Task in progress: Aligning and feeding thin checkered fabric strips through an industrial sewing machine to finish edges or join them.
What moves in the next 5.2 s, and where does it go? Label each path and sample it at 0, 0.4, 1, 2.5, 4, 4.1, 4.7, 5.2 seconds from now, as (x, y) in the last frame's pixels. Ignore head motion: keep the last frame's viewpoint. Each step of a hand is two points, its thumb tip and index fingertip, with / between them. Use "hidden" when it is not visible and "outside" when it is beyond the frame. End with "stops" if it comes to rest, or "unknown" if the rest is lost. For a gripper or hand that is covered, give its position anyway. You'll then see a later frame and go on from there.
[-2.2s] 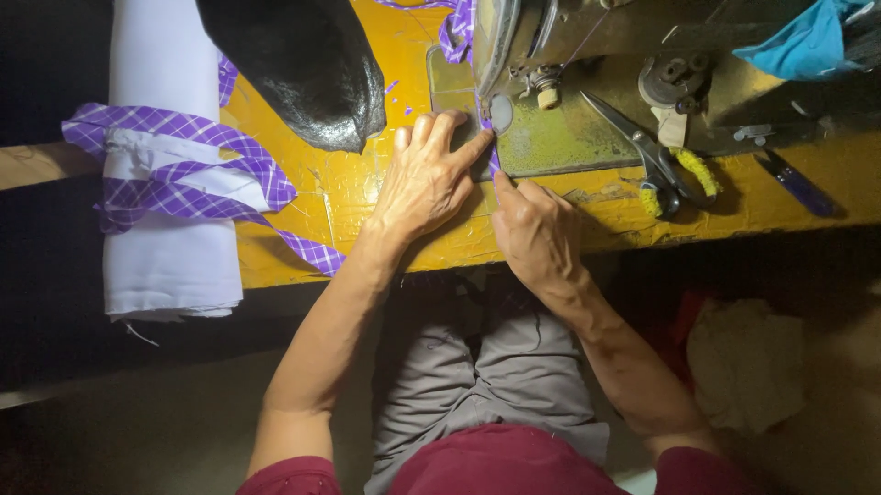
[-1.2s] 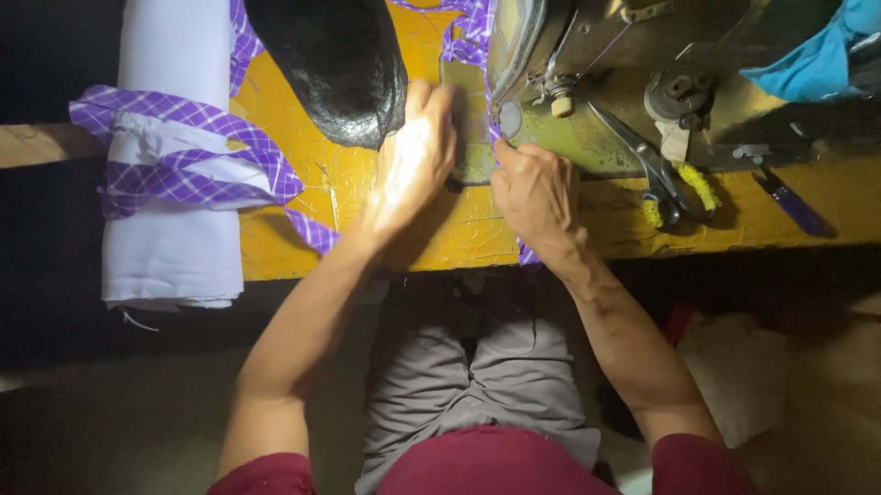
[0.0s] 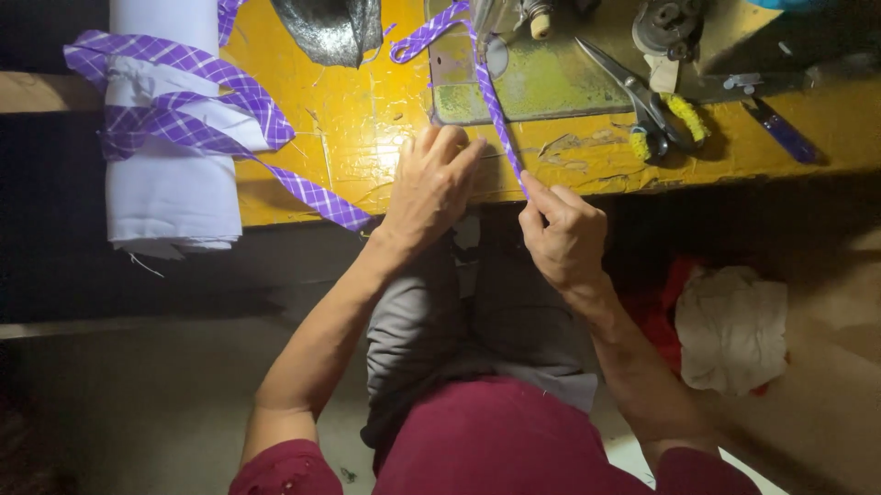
purple checkered fabric strip: (498, 121) (497, 118) (499, 133) (486, 94) (489, 89) (493, 96) (492, 98) (489, 88)
left hand: (471, 162)/(482, 147) (481, 161)/(488, 151) (483, 139)/(504, 104) (470, 114)/(492, 78) (448, 107)/(463, 98) (456, 115)/(482, 102) (460, 130)/(493, 110) (463, 121)/(489, 90)
right hand: (536, 201)/(524, 175) (537, 202)/(521, 177) (527, 205)/(510, 177) (510, 151)/(491, 125) (497, 121)/(500, 101) (508, 139)/(511, 116) (518, 156)/(504, 131) (514, 157)/(498, 130)

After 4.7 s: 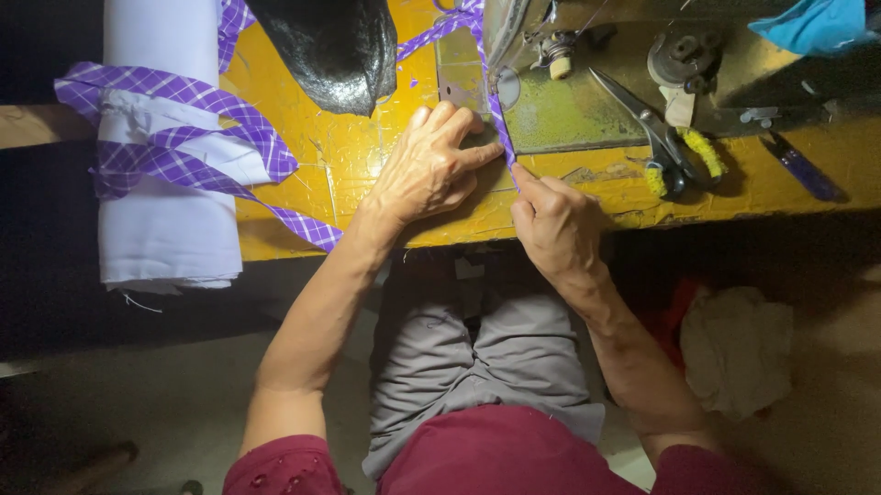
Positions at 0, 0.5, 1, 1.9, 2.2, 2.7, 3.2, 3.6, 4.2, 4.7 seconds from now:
purple checkered fabric strip: (504, 135) (501, 124) (496, 112) (500, 123) (504, 138) (499, 127) (501, 121) (498, 111) (493, 102) (503, 131)
left hand: (469, 166)/(505, 147) (473, 157)/(500, 126) (468, 151)/(495, 116) (451, 144)/(474, 128) (467, 158)/(494, 143) (460, 153)/(491, 127) (469, 155)/(500, 128) (467, 151)/(498, 119) (454, 137)/(475, 104) (455, 149)/(476, 136)
right hand: (530, 194)/(516, 168) (526, 196)/(509, 167) (520, 174)/(504, 144) (505, 149)/(501, 124) (526, 181)/(520, 156) (529, 188)/(510, 159) (528, 191)/(511, 157) (522, 176)/(505, 146) (502, 144)/(490, 121) (507, 166)/(505, 144)

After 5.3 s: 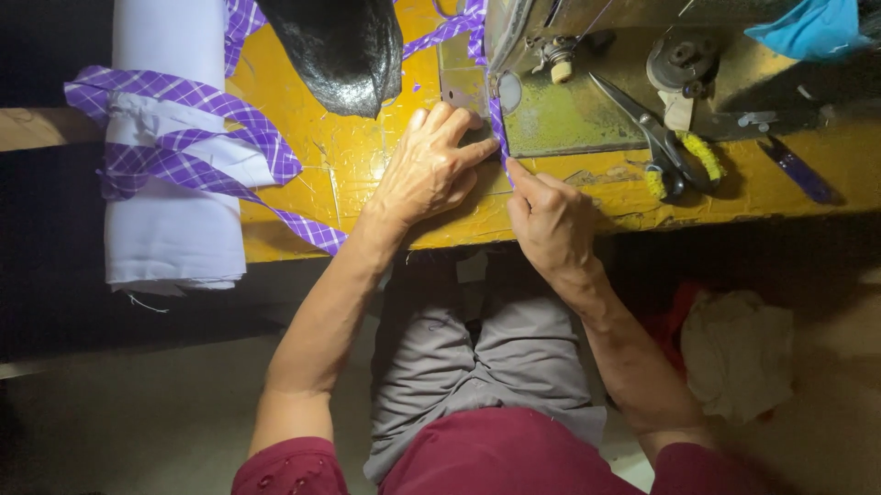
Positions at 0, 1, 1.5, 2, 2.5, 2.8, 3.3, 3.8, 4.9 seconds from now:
purple checkered fabric strip: (501, 136) (500, 119) (493, 111) (500, 129) (501, 131) (498, 117) (500, 117) (498, 112) (498, 129)
left hand: (468, 164)/(492, 150) (469, 156)/(499, 125) (456, 142)/(480, 109) (458, 151)/(482, 130) (460, 155)/(492, 133) (462, 155)/(501, 127) (464, 154)/(498, 126) (459, 145)/(486, 110) (466, 160)/(493, 144)
right hand: (527, 191)/(510, 163) (526, 182)/(509, 148) (507, 156)/(496, 129) (510, 157)/(507, 136) (528, 176)/(512, 150) (528, 182)/(512, 152) (524, 180)/(511, 151) (515, 153)/(499, 128) (520, 183)/(511, 150)

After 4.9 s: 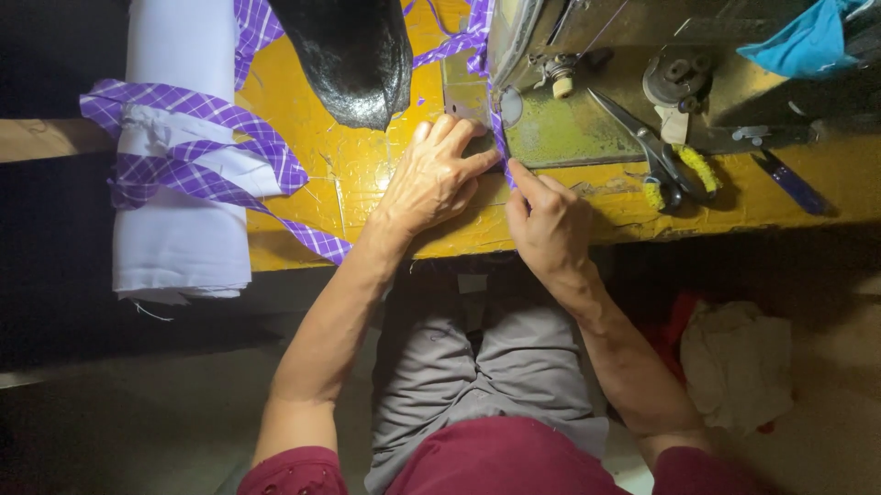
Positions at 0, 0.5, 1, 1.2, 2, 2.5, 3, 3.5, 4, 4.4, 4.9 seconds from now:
purple checkered fabric strip: (501, 142) (501, 135) (501, 125) (499, 125) (496, 141) (637, 229) (699, 275) (725, 272) (546, 165) (520, 160) (509, 154)
left hand: (469, 172)/(496, 156) (471, 170)/(505, 145) (471, 163)/(501, 133) (465, 154)/(489, 119) (459, 152)/(476, 123) (537, 123)/(553, 113) (660, 61)/(650, 64) (642, 159)/(664, 123) (494, 183)/(500, 182) (488, 186)/(513, 166) (487, 179)/(510, 157)
right hand: (523, 194)/(514, 163) (522, 195)/(511, 163) (518, 183)/(506, 154) (516, 174)/(504, 146) (504, 173)/(503, 148) (640, 256)/(640, 244) (700, 302)/(696, 297) (733, 291)/(742, 279) (553, 195)/(554, 179) (536, 198)/(528, 166) (533, 208)/(517, 177)

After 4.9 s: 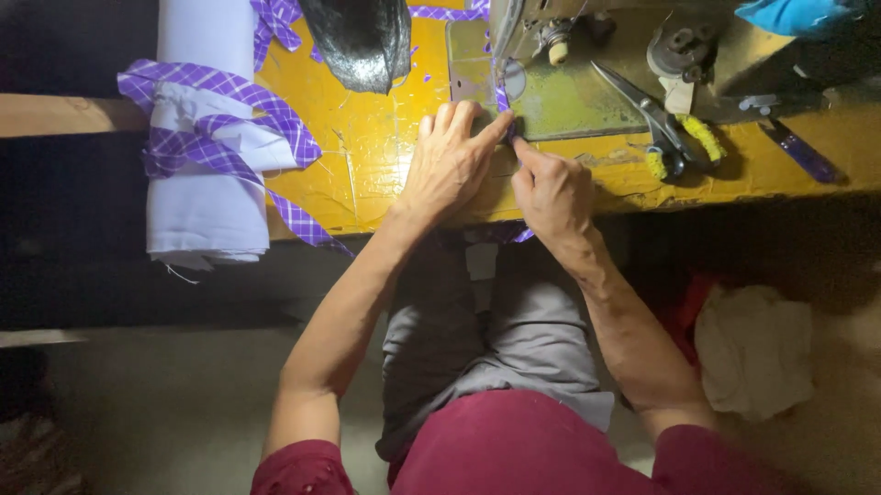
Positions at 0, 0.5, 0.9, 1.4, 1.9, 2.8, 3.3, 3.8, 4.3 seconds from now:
purple checkered fabric strip: (507, 115) (506, 110) (502, 108) (695, 183) (759, 260) (538, 132) (526, 122) (529, 132) (521, 131)
left hand: (487, 142)/(508, 118) (481, 142)/(507, 118) (469, 131)/(495, 104) (654, 205)/(660, 190) (720, 250)/(730, 234) (501, 149)/(527, 130) (498, 154)/(527, 132) (497, 154)/(518, 131) (493, 152)/(513, 134)
right hand: (530, 168)/(516, 140) (528, 170)/(515, 140) (518, 153)/(502, 126) (686, 224)/(684, 227) (756, 287)/(757, 277) (554, 147)/(545, 122) (543, 147)/(533, 127) (540, 147)/(532, 135) (540, 151)/(528, 126)

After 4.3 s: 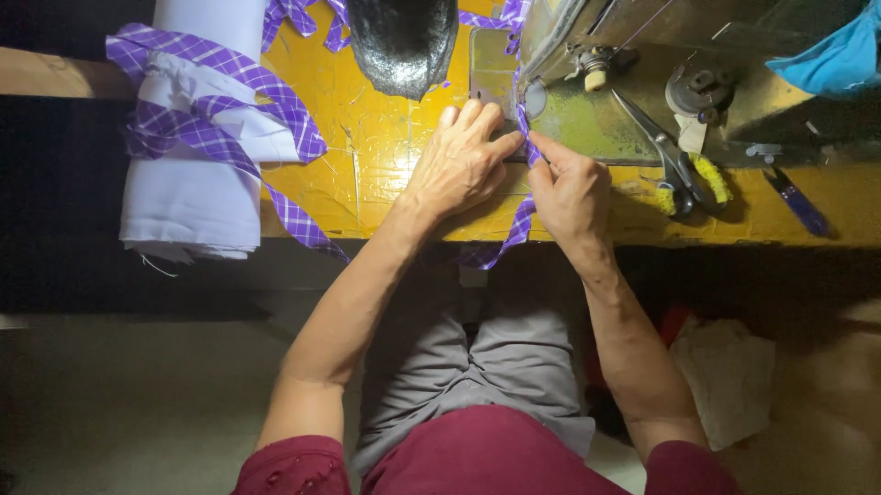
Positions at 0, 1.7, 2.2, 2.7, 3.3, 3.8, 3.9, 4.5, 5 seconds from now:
purple checkered fabric strip: (527, 139) (518, 148) (514, 140) (467, 129) (465, 145) (460, 149) (460, 148) (464, 149) (468, 166)
scissors with yellow-wrapped handles: (669, 151) (669, 151) (669, 151) (669, 151) (662, 156) (592, 174) (572, 162) (607, 175) (611, 180)
left hand: (495, 158)/(518, 141) (503, 75)/(495, 63) (498, 75)/(498, 83) (396, 49)/(414, 30) (454, 106)/(444, 106) (447, 106)/(443, 120) (446, 105)/(444, 121) (460, 117)/(464, 119) (377, 93)/(369, 104)

